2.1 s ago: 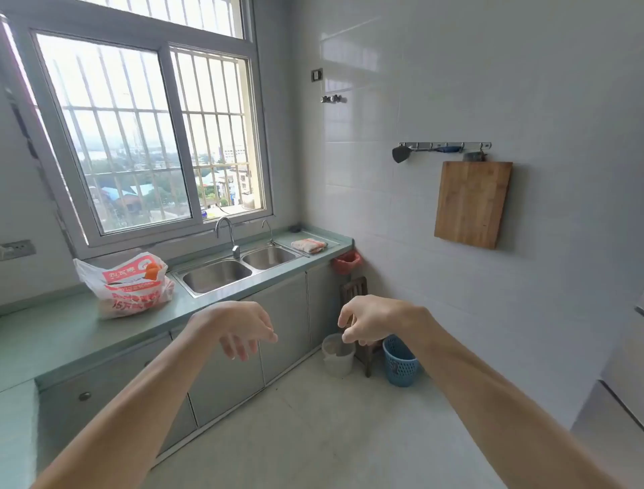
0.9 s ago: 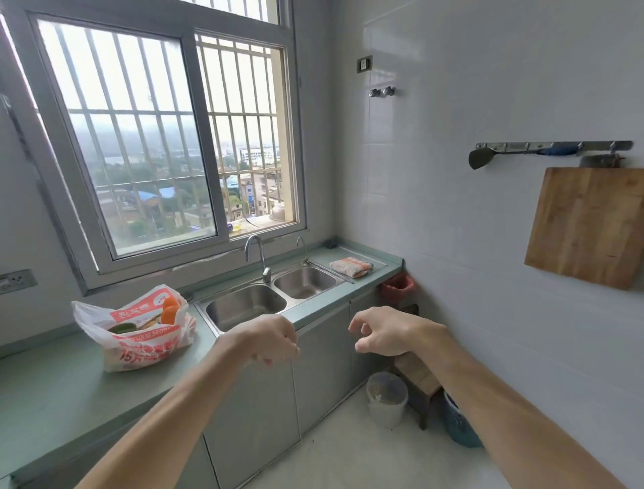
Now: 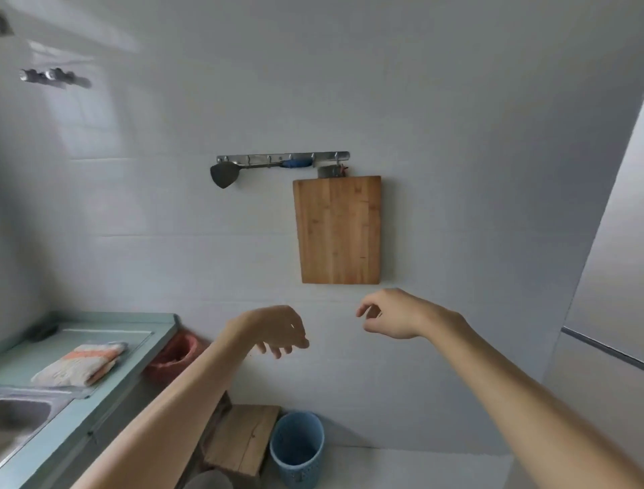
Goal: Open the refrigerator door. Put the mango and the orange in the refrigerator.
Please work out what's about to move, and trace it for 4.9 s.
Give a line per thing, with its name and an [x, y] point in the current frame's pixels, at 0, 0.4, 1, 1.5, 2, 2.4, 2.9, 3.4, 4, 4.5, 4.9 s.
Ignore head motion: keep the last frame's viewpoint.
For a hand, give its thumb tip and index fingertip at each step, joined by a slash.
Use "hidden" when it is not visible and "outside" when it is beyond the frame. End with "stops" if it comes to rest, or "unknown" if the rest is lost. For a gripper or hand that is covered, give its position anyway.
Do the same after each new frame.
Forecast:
refrigerator upper door: [616, 252] [616, 252] outside outside outside outside outside hidden hidden outside hidden
left hand: [308, 340]/[305, 338] [409, 288]/[409, 288] [538, 283]/[543, 282] [581, 288]/[579, 278] [554, 319]/[556, 322] [563, 358]/[566, 363] [582, 383]/[585, 388] [634, 412]/[640, 418] outside [514, 393]/[515, 394] [298, 377]/[299, 373]
right hand: [365, 323]/[356, 316] [464, 290]/[456, 285] [599, 240]/[588, 235] [590, 237]/[602, 234] [590, 278]/[594, 281] outside unknown

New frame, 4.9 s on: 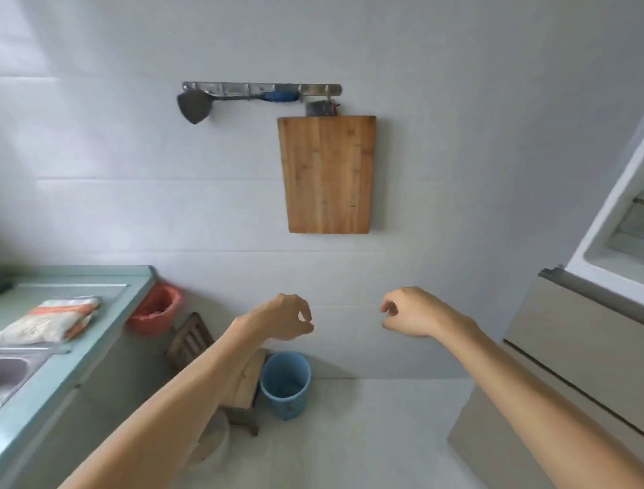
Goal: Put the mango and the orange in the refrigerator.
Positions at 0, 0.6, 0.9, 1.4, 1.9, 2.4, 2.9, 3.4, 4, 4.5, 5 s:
yellow mango: hidden hidden hidden hidden hidden hidden hidden outside [339, 402] [587, 314] outside
orange: hidden hidden hidden hidden hidden hidden hidden outside [402, 428] outside outside
left hand: [313, 325]/[311, 321] outside outside unknown
right hand: [387, 319]/[382, 310] outside outside unknown

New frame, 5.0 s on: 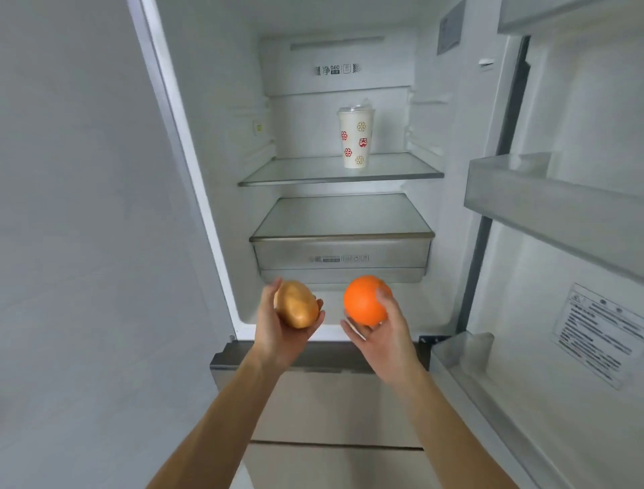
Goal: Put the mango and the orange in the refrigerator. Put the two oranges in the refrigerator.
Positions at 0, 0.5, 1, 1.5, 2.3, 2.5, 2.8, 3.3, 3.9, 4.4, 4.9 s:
clear refrigerator drawer: [342, 259] [341, 258] [338, 276] [336, 315] stops
yellow mango: [296, 305] [311, 268] [297, 296] [279, 343] [284, 276] [295, 277] [296, 268] [288, 273] stops
orange: [367, 300] [376, 263] [379, 291] [373, 335] [320, 276] [318, 267] [315, 261] [316, 267] stops
left hand: [291, 279]/[305, 289] [306, 246]/[314, 255] [298, 275]/[311, 283] [291, 319]/[295, 325] [275, 286]/[286, 266] [288, 276]/[291, 266] [288, 266]/[288, 259] [275, 268]/[269, 270] outside unknown
right hand: [371, 291]/[364, 291] [387, 255]/[371, 263] [386, 281]/[381, 286] [374, 325]/[374, 331] [309, 282]/[325, 268] [312, 272]/[323, 263] [314, 268]/[319, 265] [315, 273]/[315, 275] [82, 471]/[90, 448] unknown

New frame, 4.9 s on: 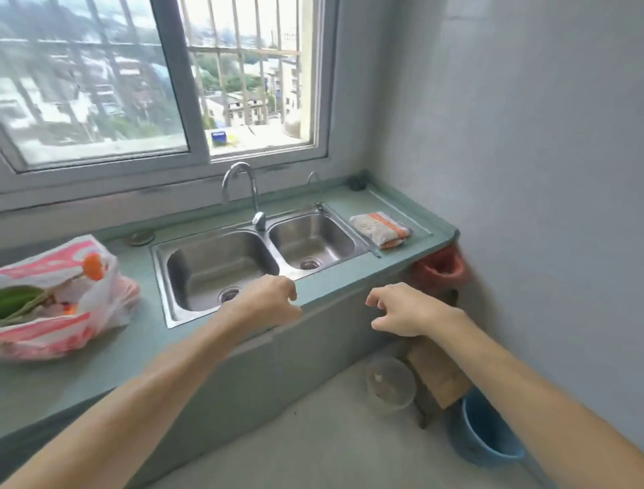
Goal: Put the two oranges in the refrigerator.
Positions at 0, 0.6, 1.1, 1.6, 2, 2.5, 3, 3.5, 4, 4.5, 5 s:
orange: [69, 310] [69, 310] [69, 310] [79, 306] [101, 257] [271, 277] [551, 410] outside hidden hidden hidden
orange: [93, 266] [93, 266] [103, 267] [112, 268] [134, 229] [322, 271] outside outside hidden hidden hidden
left hand: [301, 310]/[296, 302] [119, 268]/[117, 272] [42, 296]/[56, 288] [82, 308]/[81, 307] [109, 236]/[112, 249] [289, 279]/[283, 274] [561, 450]/[558, 392] outside unknown
right hand: [376, 320]/[368, 301] [174, 250]/[165, 247] [81, 255]/[57, 261] [113, 273]/[123, 260] [130, 242]/[143, 224] [308, 292]/[332, 258] outside outside unknown

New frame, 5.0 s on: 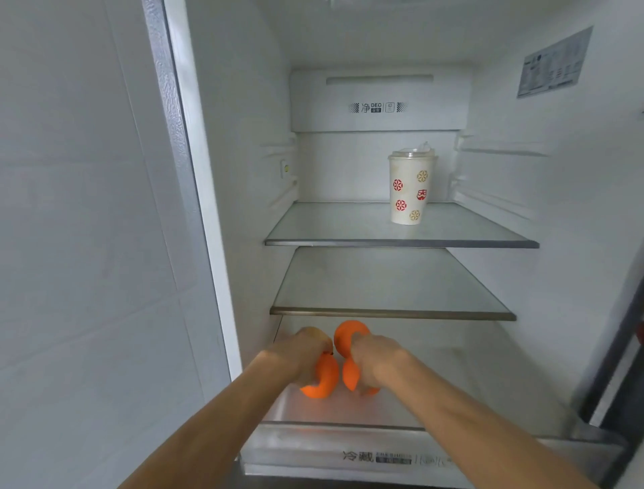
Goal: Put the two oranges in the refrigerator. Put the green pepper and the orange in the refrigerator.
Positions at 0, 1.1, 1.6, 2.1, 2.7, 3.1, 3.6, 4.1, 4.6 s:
orange: [319, 375] [261, 445] hidden hidden hidden hidden hidden hidden hidden
orange: [358, 374] [313, 458] hidden hidden hidden hidden hidden hidden hidden
left hand: [314, 382]/[327, 356] outside unknown
right hand: [362, 390]/[360, 355] outside unknown

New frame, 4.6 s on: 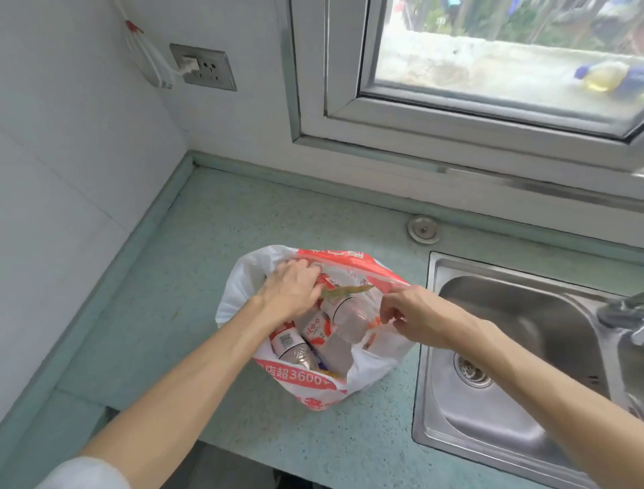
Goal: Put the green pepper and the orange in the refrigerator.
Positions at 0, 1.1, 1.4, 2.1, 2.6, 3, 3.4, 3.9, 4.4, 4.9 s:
orange: hidden hidden [384, 339] [385, 355] [386, 370] [382, 373] [410, 385] outside hidden hidden
green pepper: hidden [327, 309] [332, 310] [321, 333] [313, 358] [314, 369] [319, 379] outside hidden hidden
white and red plastic bag: [320, 325] [332, 331] [337, 347] [337, 347] [337, 347] [337, 347] [337, 347] [337, 347] hidden hidden
left hand: [321, 279]/[318, 268] [327, 335]/[327, 294] [333, 333]/[334, 294] [326, 362]/[329, 307] [315, 399]/[326, 332] [318, 411]/[324, 344] [322, 431]/[332, 353] outside unknown
right hand: [403, 317]/[384, 320] [388, 320]/[374, 308] [388, 348]/[390, 337] [391, 360]/[382, 353] [401, 373]/[394, 363] [380, 377]/[394, 359] [394, 413]/[423, 350] outside unknown

